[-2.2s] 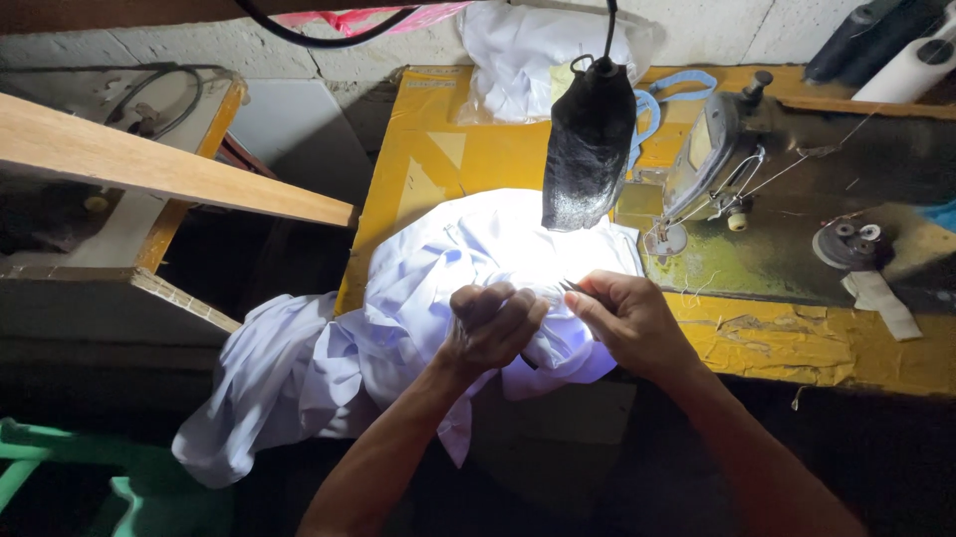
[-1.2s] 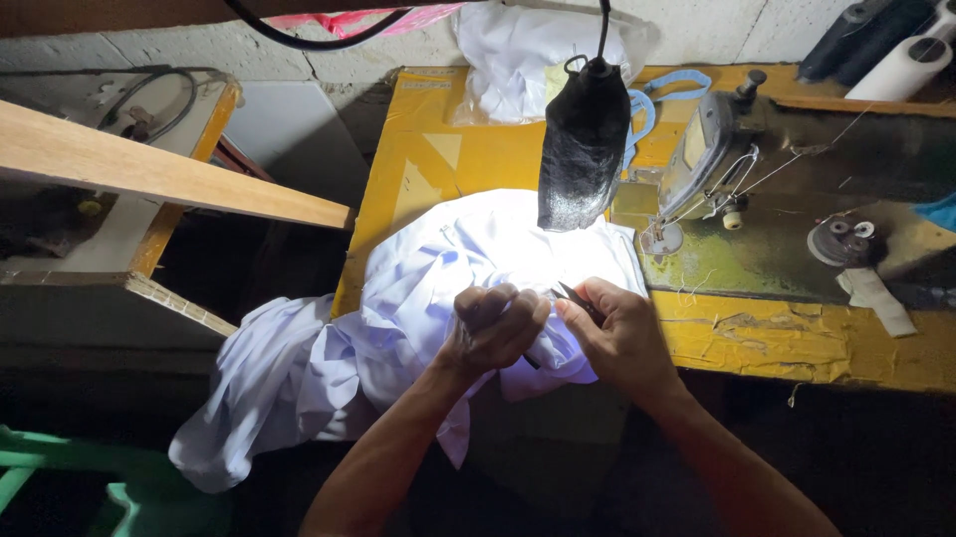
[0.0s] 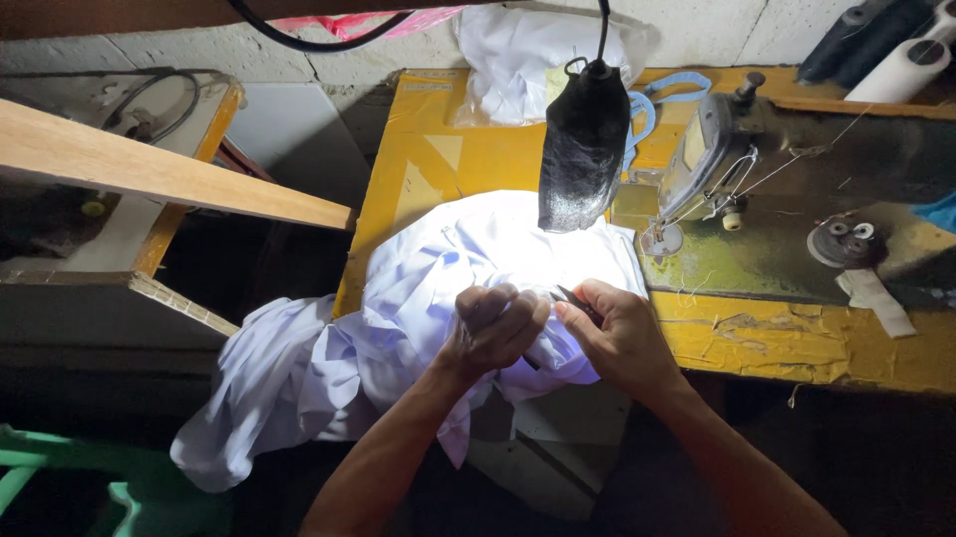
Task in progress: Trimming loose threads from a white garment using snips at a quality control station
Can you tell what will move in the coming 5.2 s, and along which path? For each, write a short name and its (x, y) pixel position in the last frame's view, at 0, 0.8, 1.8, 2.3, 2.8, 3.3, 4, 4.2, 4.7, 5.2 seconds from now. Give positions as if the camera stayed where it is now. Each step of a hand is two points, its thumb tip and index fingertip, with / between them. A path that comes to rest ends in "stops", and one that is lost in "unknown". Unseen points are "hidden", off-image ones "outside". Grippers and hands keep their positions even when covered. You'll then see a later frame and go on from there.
red and blue thread snips: (577, 303) (585, 299) (576, 301) (593, 278) (589, 305) (582, 306) (585, 304) (572, 303) stops
right hand: (562, 305)/(569, 323) (567, 303)/(571, 310) (562, 304)/(570, 299) (576, 297)/(583, 296) (576, 308)/(579, 317) (572, 307)/(573, 319) (566, 313)/(571, 328) stops

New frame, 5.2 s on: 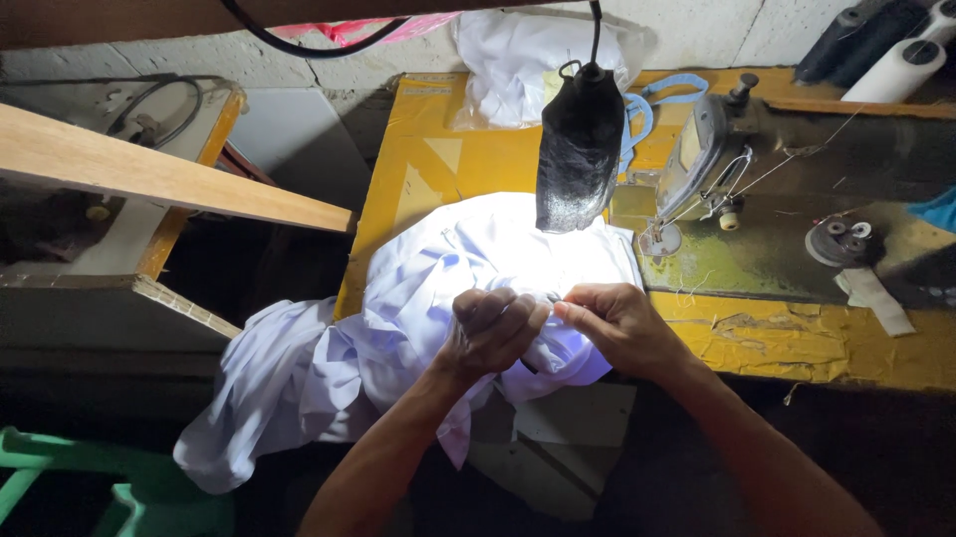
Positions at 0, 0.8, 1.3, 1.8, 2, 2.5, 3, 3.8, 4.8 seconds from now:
red and blue thread snips: (566, 301) (608, 280) (571, 305) (568, 307) (570, 305) (574, 300) (564, 304) (556, 319) (601, 304)
left hand: (539, 317)/(543, 310) (540, 291)/(530, 292) (535, 283)/(531, 276) (534, 283)/(531, 281) (535, 283)/(534, 281) (538, 284)/(535, 280) (540, 286)/(533, 286) (534, 285)/(527, 281) (539, 288)/(537, 290)
right hand: (559, 303)/(563, 327) (574, 286)/(579, 273) (553, 306)/(553, 300) (551, 304)/(554, 304) (553, 304)/(554, 306) (558, 304)/(555, 301) (554, 300)/(555, 302) (557, 309)/(565, 309) (581, 303)/(581, 295)

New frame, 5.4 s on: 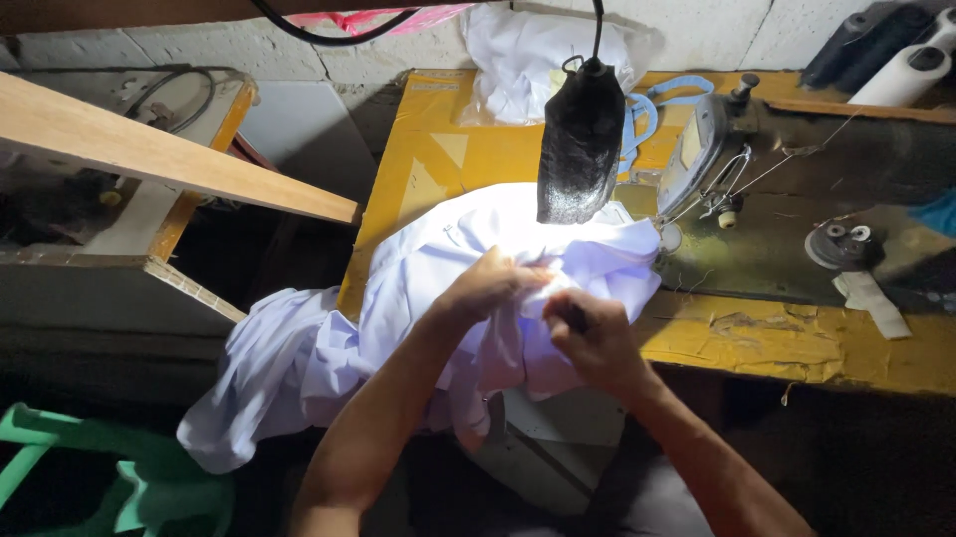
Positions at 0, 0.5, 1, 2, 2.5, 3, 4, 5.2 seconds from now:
white garment: (500, 292) (499, 291) (495, 293) (499, 317) (525, 315) (530, 307) (492, 327) (450, 331)
red and blue thread snips: (571, 313) (575, 301) (654, 286) (686, 242) (689, 276) (669, 261) stops
left hand: (548, 280)/(545, 276) (551, 275)/(546, 275) (537, 267)/(534, 259) (388, 325)/(402, 323) (440, 200)/(422, 200) (466, 213)/(468, 202) (416, 259)/(448, 232) (334, 190)/(350, 200)
right hand: (554, 312)/(548, 310) (552, 297)/(562, 287) (631, 288)/(648, 282) (646, 255)/(662, 241) (656, 297)/(671, 310) (661, 299)/(685, 306) (534, 284)/(540, 292) (590, 329)/(585, 332)

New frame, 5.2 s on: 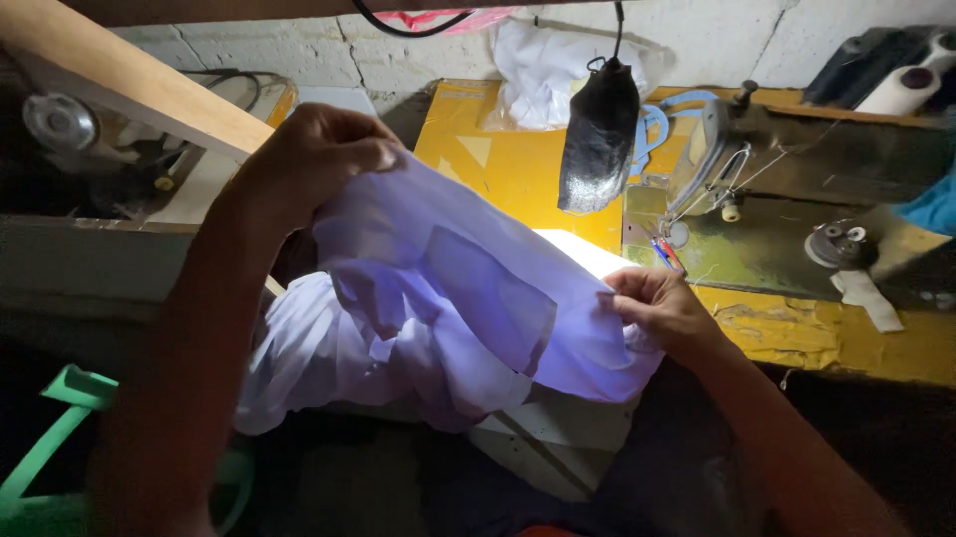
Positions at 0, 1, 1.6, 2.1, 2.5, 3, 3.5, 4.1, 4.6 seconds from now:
white garment: (478, 291) (432, 419) (554, 282) (525, 284) (517, 279) (517, 259) (496, 278) (566, 324) (624, 362)
red and blue thread snips: (666, 252) (666, 252) (666, 252) (666, 252) (739, 257) (761, 267) stops
left hand: (391, 157)/(403, 166) (283, 210)/(294, 204) (592, 159)/(587, 158) (587, 176)/(587, 169) (571, 204)/(575, 191) (554, 184)/(564, 161) (424, 213)/(435, 199) (456, 173)/(459, 175) (601, 226)/(601, 231)
right hand: (601, 302)/(597, 305) (588, 470)/(601, 477) (709, 375)/(714, 388) (710, 289)/(712, 278) (718, 281)/(732, 268) (617, 268)/(628, 251) (605, 270)/(615, 266) (774, 418)/(771, 428) (772, 513)/(777, 502)

